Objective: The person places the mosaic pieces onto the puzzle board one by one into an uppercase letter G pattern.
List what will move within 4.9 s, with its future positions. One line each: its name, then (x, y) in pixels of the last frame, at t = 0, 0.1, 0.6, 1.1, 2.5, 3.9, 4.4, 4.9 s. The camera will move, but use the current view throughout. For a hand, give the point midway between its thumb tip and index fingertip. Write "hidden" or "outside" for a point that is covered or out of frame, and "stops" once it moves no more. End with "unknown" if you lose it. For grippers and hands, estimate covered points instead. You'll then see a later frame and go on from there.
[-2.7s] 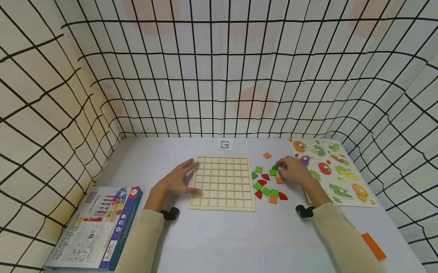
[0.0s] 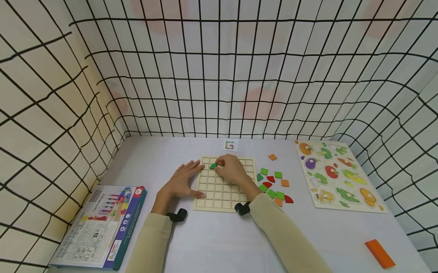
light green square tile: (279, 174) (279, 174) (279, 174) (279, 174) (279, 174) (276, 172) (266, 166) (247, 164)
right hand: (218, 165) (218, 166) (218, 166) (223, 165) (278, 170) (280, 172) (270, 167) (251, 165)

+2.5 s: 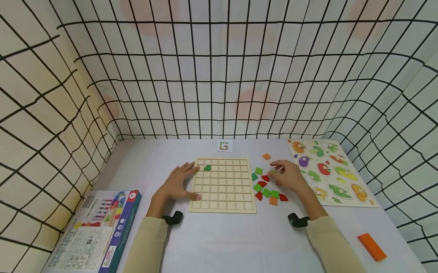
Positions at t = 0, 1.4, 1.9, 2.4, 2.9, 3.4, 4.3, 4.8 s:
light green square tile: (272, 172) (270, 171) (260, 165) (242, 164) (229, 166) (219, 167) (215, 167) (214, 168)
right hand: (272, 169) (274, 171) (264, 166) (245, 164) (231, 166) (223, 167) (218, 167) (224, 165)

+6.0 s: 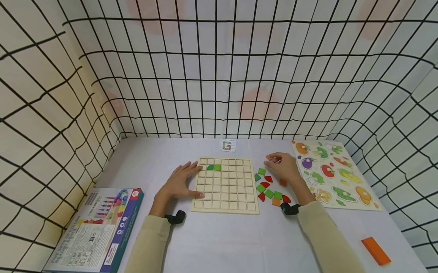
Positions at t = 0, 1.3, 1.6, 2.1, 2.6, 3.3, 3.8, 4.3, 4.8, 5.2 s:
orange square tile: (270, 158) (270, 159) (269, 160) (262, 161) (251, 162) (238, 164) (229, 167) (226, 168) stops
right hand: (269, 159) (274, 160) (273, 161) (265, 160) (254, 162) (240, 164) (231, 166) (228, 167) (228, 167) (239, 164)

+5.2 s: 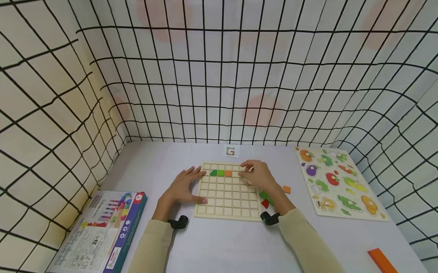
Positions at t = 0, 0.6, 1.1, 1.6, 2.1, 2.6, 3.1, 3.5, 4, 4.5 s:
dark green quarter-circle tile: (261, 183) (261, 183) (261, 183) (262, 182) (262, 182) (262, 180) (260, 175) (253, 172) (243, 172) (237, 173)
right hand: (243, 170) (262, 173) (264, 181) (266, 183) (266, 183) (264, 181) (264, 176) (256, 173) (245, 172) (239, 173)

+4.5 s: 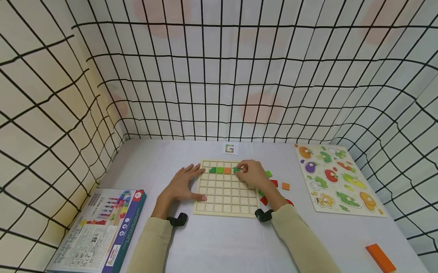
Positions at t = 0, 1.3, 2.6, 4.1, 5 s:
light green square tile: (268, 174) hidden (268, 174) (244, 171) (215, 175)
right hand: (238, 171) (244, 169) (271, 174) (247, 172) (217, 176)

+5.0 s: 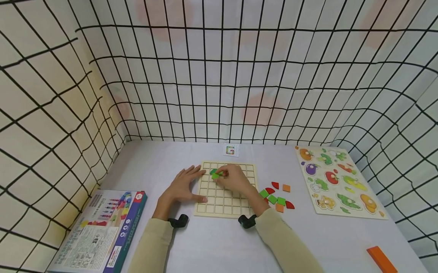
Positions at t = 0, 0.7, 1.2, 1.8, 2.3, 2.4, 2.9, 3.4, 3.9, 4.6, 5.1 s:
light green square tile: (264, 193) (264, 193) (264, 193) (264, 193) (264, 193) (264, 193) (263, 193) (264, 189) (265, 189) (259, 181) (244, 179)
right hand: (218, 177) (216, 178) (217, 177) (239, 173) (262, 177) (264, 178) (267, 189) (268, 188) (270, 189) (263, 183) (248, 180)

